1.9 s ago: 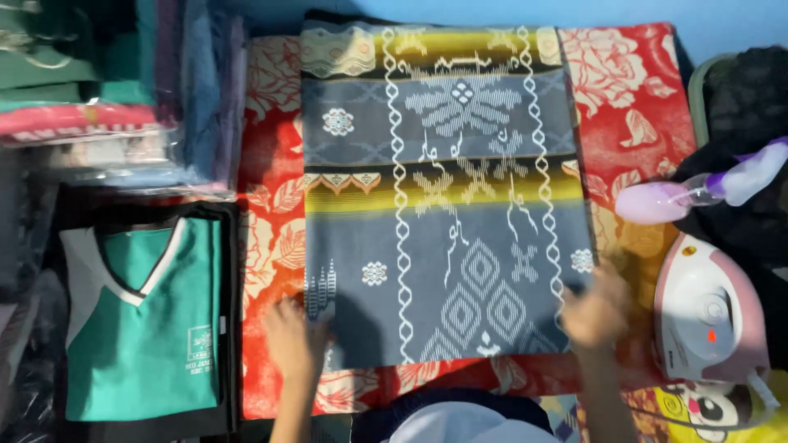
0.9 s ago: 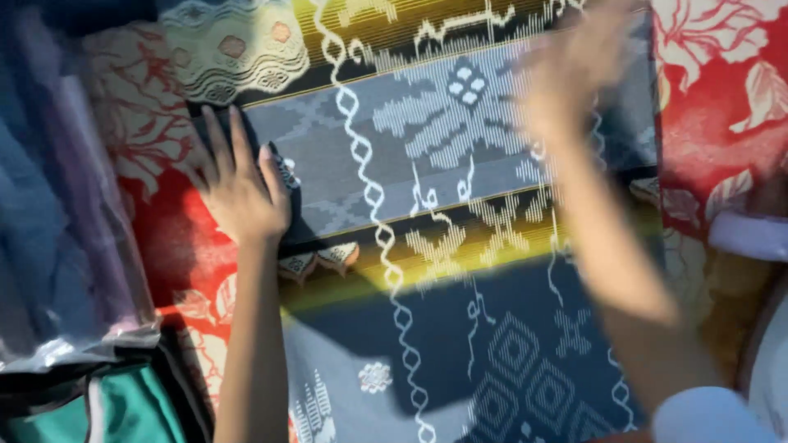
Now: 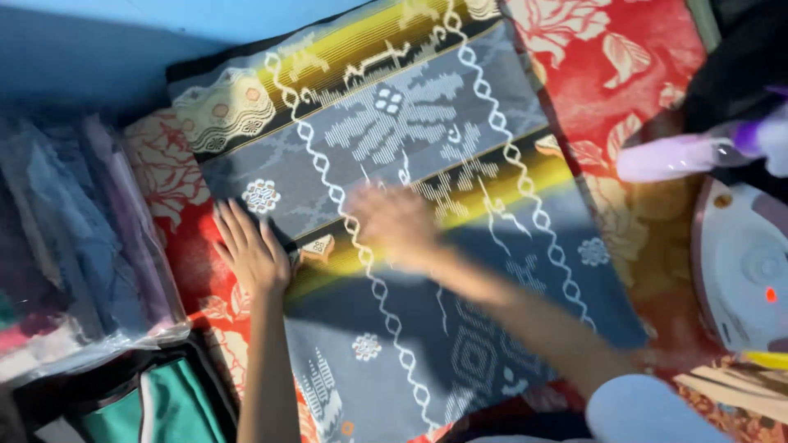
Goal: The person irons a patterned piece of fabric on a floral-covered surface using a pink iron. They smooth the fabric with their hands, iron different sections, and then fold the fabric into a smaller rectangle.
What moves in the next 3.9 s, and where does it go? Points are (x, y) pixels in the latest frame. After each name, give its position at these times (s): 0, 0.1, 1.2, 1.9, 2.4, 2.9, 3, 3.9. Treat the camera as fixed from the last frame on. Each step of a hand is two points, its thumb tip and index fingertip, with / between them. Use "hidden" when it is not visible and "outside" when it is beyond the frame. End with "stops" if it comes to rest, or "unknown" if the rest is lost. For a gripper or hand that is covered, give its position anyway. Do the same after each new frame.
pink and white iron: (746, 265) (746, 265) (746, 265) (746, 265) (746, 265) (746, 265) (746, 265) (725, 211)
purple spray bottle: (696, 153) (696, 153) (699, 68) (598, 226) (605, 416) (710, 416) (722, 407) (696, 110)
left hand: (262, 225)/(230, 203) (268, 254)/(233, 236) (362, 371)/(318, 358) (346, 380)/(308, 368) (319, 411)/(301, 387) (315, 419)/(299, 393) (313, 421)/(298, 396) (334, 386)/(308, 381)
right hand: (366, 225)/(352, 197) (457, 166)/(455, 137) (694, 7)/outside (590, 160)/(600, 140) (581, 395)/(566, 377) (686, 383)/(650, 365) (689, 369)/(678, 356) (739, 200)/outside

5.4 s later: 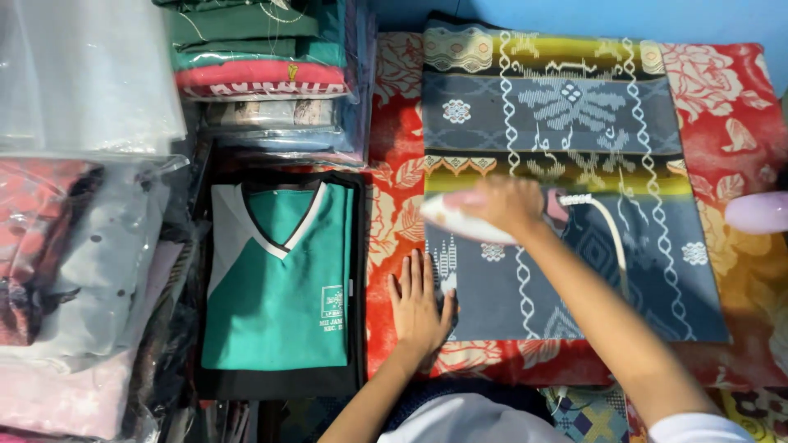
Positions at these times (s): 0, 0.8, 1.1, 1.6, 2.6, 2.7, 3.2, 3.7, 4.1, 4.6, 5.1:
pink and white iron: (486, 215) (496, 243) (492, 245) (492, 247) (545, 292) (577, 295) (642, 288) (603, 247) (554, 213) (488, 198) (491, 200)
left hand: (454, 294)/(428, 256) (404, 256)/(384, 229) (393, 250)/(374, 224) (397, 248)/(377, 223) (404, 250)/(398, 232) (414, 250)/(407, 233) (518, 286)/(492, 247) (520, 285)/(493, 247) (475, 271)/(440, 236) (477, 268)/(435, 237) (474, 270)/(427, 239)
right hand: (453, 204)/(480, 194) (469, 222)/(493, 228) (464, 225)/(484, 235) (478, 214)/(488, 232) (518, 278)/(535, 288) (554, 278)/(570, 288) (620, 261)/(637, 278) (566, 226)/(584, 209) (516, 200)/(526, 189) (453, 193)/(453, 176) (460, 199)/(462, 186)

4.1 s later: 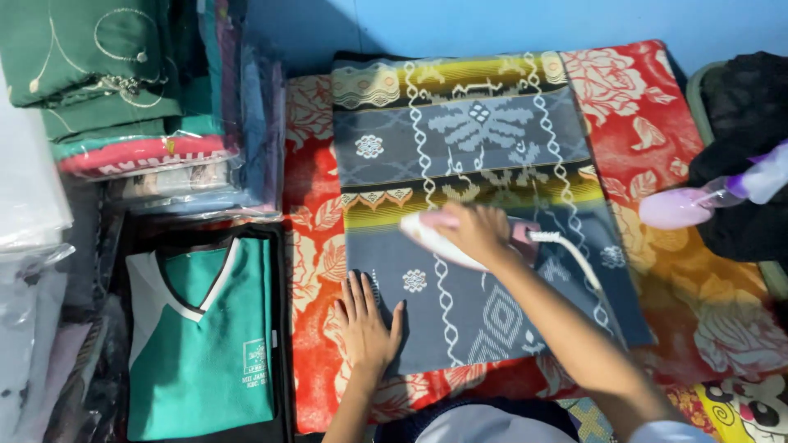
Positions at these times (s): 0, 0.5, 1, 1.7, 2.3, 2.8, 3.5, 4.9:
pink and white iron: (465, 239) (402, 231) (407, 232) (489, 227) (596, 249) (548, 248) (429, 204) (511, 219)
left hand: (401, 304)/(362, 275) (401, 302)/(356, 276) (400, 304)/(348, 280) (395, 301)/(356, 274) (379, 281)/(348, 252) (361, 260)/(339, 234) stops
right hand: (430, 229)/(441, 215) (368, 231)/(368, 212) (377, 235)/(379, 220) (476, 184)/(471, 181) (592, 204)/(605, 198) (518, 219)/(522, 214) (390, 187)/(415, 183) (480, 182)/(504, 196)

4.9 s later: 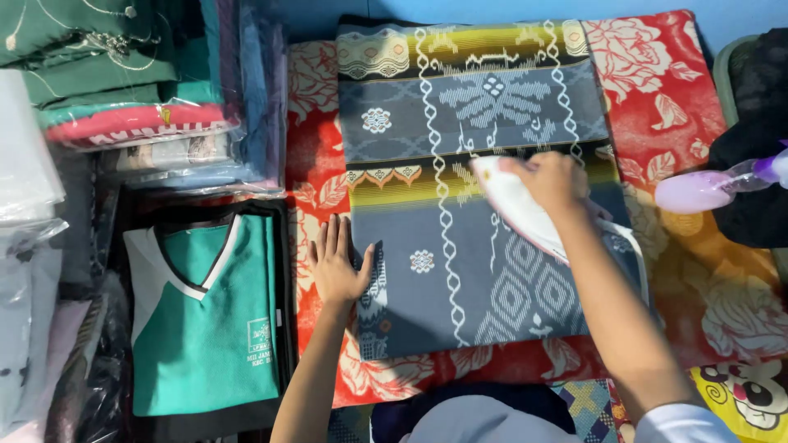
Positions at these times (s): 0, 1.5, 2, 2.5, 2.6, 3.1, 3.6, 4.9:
grey and yellow patterned fabric: (474, 191) (474, 191) (474, 191) (474, 191) (474, 191) (474, 191) (474, 191) (559, 201)
pink and white iron: (529, 207) (416, 265) (476, 230) (458, 291) (513, 275) (545, 266) (704, 277) outside
left hand: (373, 248)/(343, 219) (315, 248)/(335, 230) (319, 247)/(336, 235) (335, 243)/(339, 235) (358, 243)/(345, 230) (436, 263)/(407, 231) (390, 263)/(355, 244) (322, 254)/(333, 249)
right hand: (498, 166)/(523, 182) (388, 278)/(393, 257) (454, 201)/(459, 184) (428, 271)/(426, 253) (491, 242)/(491, 227) (522, 243)/(527, 228) (679, 244)/(695, 232) outside

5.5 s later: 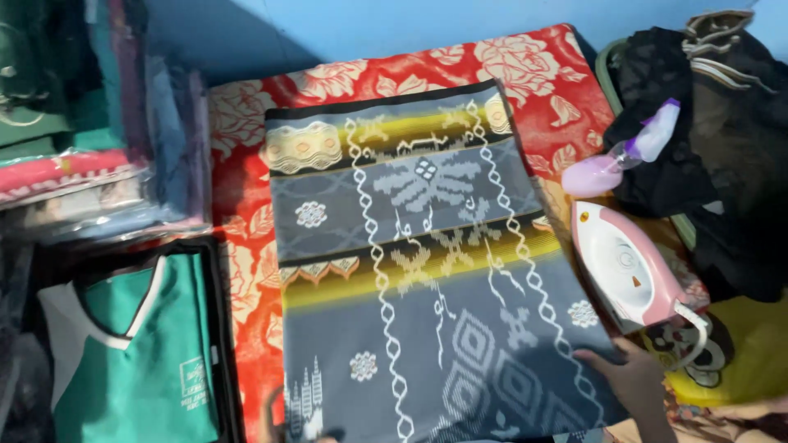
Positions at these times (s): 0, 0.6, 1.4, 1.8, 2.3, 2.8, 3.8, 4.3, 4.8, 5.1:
pink and white iron: (625, 267) (616, 264) (316, 298) (284, 358) (288, 293) (312, 276) (438, 251) (338, 202) (323, 140) (359, 151)
left hand: (329, 426)/(285, 379) (352, 398)/(313, 361) (313, 362)/(282, 341) (284, 354)/(284, 338) (273, 356)/(282, 345) (280, 335)/(267, 326) (334, 273)/(300, 246) (334, 275)/(296, 248) (330, 276)/(292, 248) (325, 276)/(291, 248)
right hand: (577, 345)/(596, 359) (625, 270)/(659, 256) (330, 265)/(350, 256) (322, 312)/(338, 313) (296, 275)/(306, 277) (307, 265)/(317, 263) (475, 245)/(466, 227) (373, 193)/(362, 180) (344, 133)/(338, 130) (379, 150)/(368, 131)

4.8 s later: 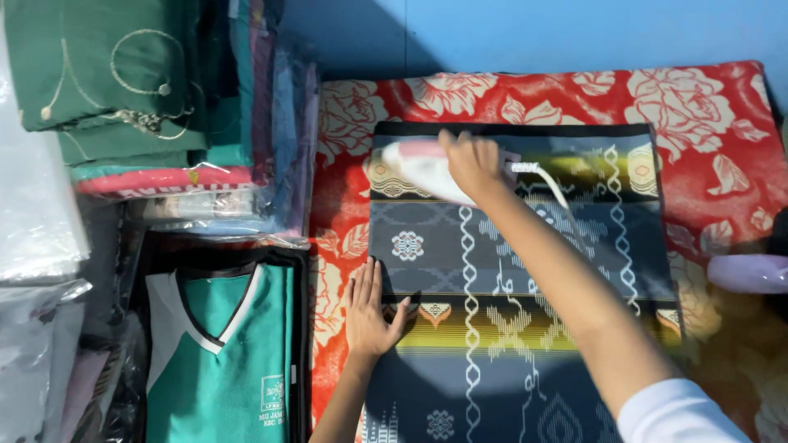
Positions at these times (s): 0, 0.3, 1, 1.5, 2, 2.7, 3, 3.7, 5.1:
grey and yellow patterned fabric: (517, 302) (517, 302) (517, 302) (517, 302) (517, 302) (507, 312) (509, 308) (526, 344) (503, 272)
pink and white iron: (443, 170) (475, 187) (533, 234) (631, 308) (578, 371) (776, 408) stops
left hand: (411, 303)/(379, 265) (407, 302)/(379, 265) (399, 298)/(377, 262) (393, 297)/(375, 266) (394, 300)/(373, 269) (380, 382)/(368, 392) (385, 442)/outside (354, 402)/(366, 388) (359, 313)/(348, 315)
right hand: (454, 150)/(448, 146) (484, 173)/(476, 150) (525, 219)/(536, 195) (617, 280)/(627, 261) (566, 345)/(572, 323) (640, 432)/(667, 432) (651, 433)/outside outside/(738, 419) (640, 319)/(650, 334)

